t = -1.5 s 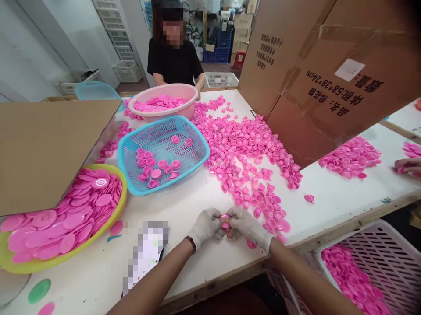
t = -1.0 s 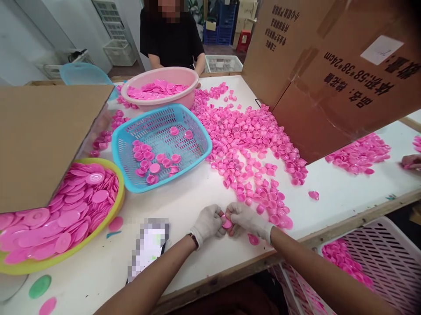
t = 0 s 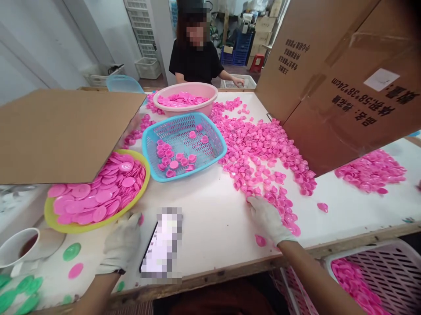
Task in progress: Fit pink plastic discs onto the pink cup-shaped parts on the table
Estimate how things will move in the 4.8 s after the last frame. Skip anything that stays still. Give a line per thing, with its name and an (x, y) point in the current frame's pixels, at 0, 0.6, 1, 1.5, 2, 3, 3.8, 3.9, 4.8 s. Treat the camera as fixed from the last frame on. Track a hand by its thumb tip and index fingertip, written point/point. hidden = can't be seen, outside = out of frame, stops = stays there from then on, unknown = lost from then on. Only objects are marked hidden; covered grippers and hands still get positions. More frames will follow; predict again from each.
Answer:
pink plastic disc: (139, 220) (160, 230) (230, 222) (232, 224) (234, 227) (210, 162) hidden hidden hidden
pink cup-shaped part: hidden (228, 226) (231, 225) (233, 228) (234, 231) (209, 165) hidden hidden hidden
left hand: (137, 222)/(143, 223) (162, 228)/(159, 230) (229, 221)/(229, 221) (230, 226)/(229, 225) (231, 226)/(230, 224) (166, 236)/(164, 227) (179, 226)/(167, 216) (178, 227)/(166, 215) (176, 234)/(167, 216)
right hand: (251, 206)/(248, 205) (235, 225)/(234, 227) (232, 222)/(234, 224) (233, 225)/(234, 224) (234, 226)/(234, 224) (226, 189)/(224, 180) (209, 225)/(209, 222) stops

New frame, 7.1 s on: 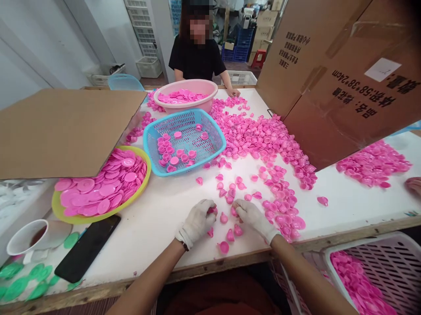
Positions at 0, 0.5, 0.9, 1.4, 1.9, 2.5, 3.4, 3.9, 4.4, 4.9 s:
pink cup-shaped part: (213, 211) (216, 224) (208, 218) (193, 224) (188, 236) stops
pink cup-shaped part: (210, 232) (210, 232) (210, 232) (210, 232) (211, 242) (202, 235) (214, 243) stops
pink cup-shaped part: (224, 247) (224, 247) (224, 247) (224, 247) (224, 251) (229, 251) (233, 248) stops
pink cup-shaped part: (199, 180) (199, 180) (199, 180) (199, 180) (199, 180) (199, 180) (199, 180) (198, 178) (197, 210) (201, 219)
handful of pink cup-shaped parts: (230, 206) (230, 206) (230, 206) (230, 206) (230, 206) (230, 206) (229, 215) stops
left hand: (213, 213)/(217, 210) (213, 220)/(213, 214) (209, 219)/(211, 215) (185, 226)/(191, 220) (211, 244)/(211, 249) (203, 237)/(207, 232) (211, 244)/(219, 248) (203, 181)/(205, 180) (197, 208)/(202, 210) (211, 192)/(217, 192)
right hand: (236, 206)/(235, 213) (242, 228)/(242, 234) (242, 226)/(240, 229) (242, 234)/(234, 231) (225, 251)/(225, 250) (237, 246)/(231, 252) (223, 196)/(222, 193) (238, 201)/(231, 202) (238, 199)/(233, 201) (236, 190)/(230, 187)

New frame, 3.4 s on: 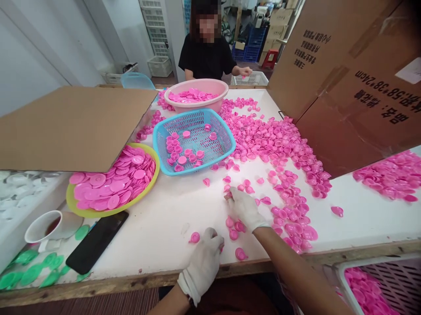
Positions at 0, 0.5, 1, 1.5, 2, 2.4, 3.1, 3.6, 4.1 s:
pink cup-shaped part: (207, 182) (208, 180) (204, 212) (207, 221) stops
left hand: (217, 247)/(225, 252) (211, 182)/(212, 180) (204, 209)/(208, 212) (219, 194)/(224, 194) (231, 180)/(229, 176) (212, 188)/(215, 185) (210, 190)/(215, 182) (216, 175)/(219, 173) (216, 186)/(218, 187)
right hand: (231, 198)/(229, 195) (245, 205)/(238, 205) (246, 203)/(240, 204) (244, 193)/(238, 189) (244, 183)/(244, 181) (234, 193)/(230, 191) (251, 204)/(248, 205) (260, 206)/(252, 203) (273, 181)/(259, 183)

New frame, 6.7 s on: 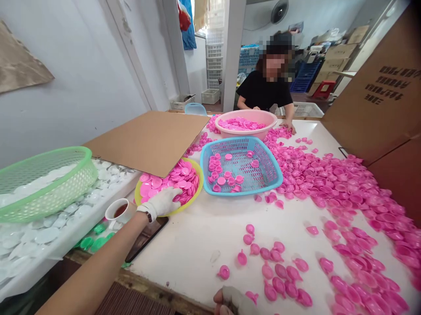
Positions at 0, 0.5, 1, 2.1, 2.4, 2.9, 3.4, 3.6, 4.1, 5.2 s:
handful of pink plastic discs: (179, 194) (179, 195) (211, 213) (220, 225) stops
pink plastic disc: hidden hidden hidden (232, 232) (232, 233) (227, 268) (227, 275) (227, 275) (225, 275) hidden
pink cup-shaped part: hidden hidden hidden (246, 275) (247, 278) (228, 276) (227, 281) (227, 281) (227, 281) hidden
left hand: (179, 200)/(182, 195) (176, 199)/(182, 194) (216, 213)/(217, 211) (232, 249)/(231, 248) (233, 244)/(234, 241) (225, 267)/(225, 273) (227, 271)/(224, 274) (224, 273)/(223, 274) (221, 278)/(221, 271) (227, 260)/(229, 265)

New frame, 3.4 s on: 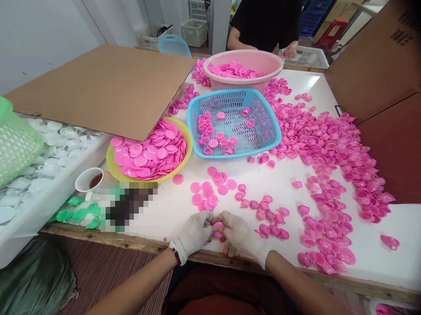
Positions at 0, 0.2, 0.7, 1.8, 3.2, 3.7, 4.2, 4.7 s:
pink plastic disc: hidden hidden hidden (226, 203) (250, 129) hidden hidden hidden
pink cup-shaped part: hidden hidden hidden (221, 223) (250, 131) hidden hidden hidden
pink plastic disc: hidden hidden hidden hidden hidden (221, 197) (221, 223) (221, 221)
pink cup-shaped part: hidden hidden hidden (241, 244) (243, 246) (218, 223) (221, 227) (222, 225)
left hand: (219, 225)/(216, 228) (216, 227)/(215, 227) (213, 231)/(213, 226) (219, 218)/(220, 220) (240, 245)/(236, 237) (219, 222)/(221, 222) stops
right hand: (221, 233)/(216, 228) (223, 239)/(213, 225) (219, 231)/(210, 226) (231, 203)/(230, 202) (244, 186)/(239, 171) (225, 200)/(218, 199) (222, 220)/(223, 221) (222, 221)/(223, 221)

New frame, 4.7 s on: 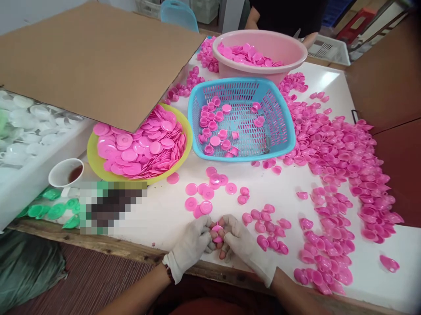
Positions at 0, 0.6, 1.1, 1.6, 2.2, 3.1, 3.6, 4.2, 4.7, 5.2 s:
pink plastic disc: hidden hidden (231, 189) (231, 189) (223, 220) (219, 221) (220, 221) hidden hidden hidden
pink cup-shaped part: hidden hidden (242, 201) (241, 201) (213, 228) (219, 226) (220, 226) hidden hidden hidden
pink plastic disc: hidden hidden hidden hidden hidden (222, 181) (222, 181) (224, 181) (226, 219) (225, 220)
pink cup-shaped part: hidden hidden hidden hidden hidden hidden hidden (246, 216) (222, 230) (225, 227)
left hand: (219, 233)/(215, 234) (215, 231)/(214, 233) (216, 234)/(215, 231) (234, 216)/(243, 202) (217, 227)/(216, 221) (221, 220)/(216, 219) (221, 221)/(215, 221) (238, 210)/(243, 202) (220, 221)/(223, 224) (227, 221)/(222, 222)
right hand: (218, 231)/(219, 230) (217, 230)/(220, 230) (216, 228)/(217, 230) (251, 194)/(245, 188) (231, 215)/(229, 219) (220, 219)/(220, 218) (217, 232)/(215, 224) (231, 184)/(224, 181) (237, 216)/(228, 218) (226, 222)/(224, 221)

